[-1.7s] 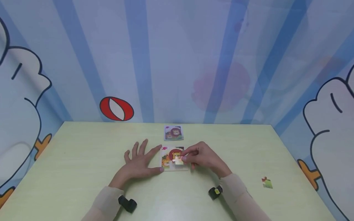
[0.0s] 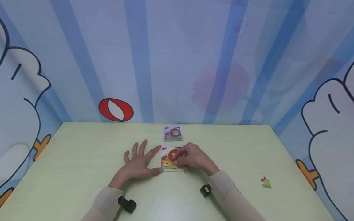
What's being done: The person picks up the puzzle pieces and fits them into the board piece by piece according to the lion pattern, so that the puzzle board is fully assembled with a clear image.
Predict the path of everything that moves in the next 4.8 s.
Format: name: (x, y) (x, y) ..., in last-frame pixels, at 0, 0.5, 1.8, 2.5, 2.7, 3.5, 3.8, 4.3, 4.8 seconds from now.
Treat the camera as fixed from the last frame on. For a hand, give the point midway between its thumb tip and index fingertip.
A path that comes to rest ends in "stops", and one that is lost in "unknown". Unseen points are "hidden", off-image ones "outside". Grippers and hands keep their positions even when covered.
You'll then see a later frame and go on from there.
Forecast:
right hand: (174, 158) (176, 158) (194, 154) (213, 157) (219, 159) (238, 165) (248, 166) (258, 173) (256, 174)

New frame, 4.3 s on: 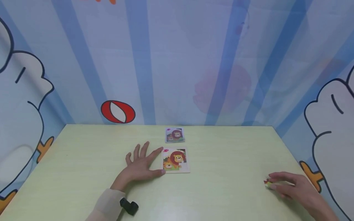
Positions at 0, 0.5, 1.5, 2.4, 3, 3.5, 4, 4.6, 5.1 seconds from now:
green puzzle piece with red-brown tip: (268, 184) (269, 184) (253, 168) (217, 151) (196, 154) (186, 160) (183, 165) stops
right hand: (261, 174) (259, 176) (245, 159) (213, 146) (194, 148) (184, 154) (180, 158) stops

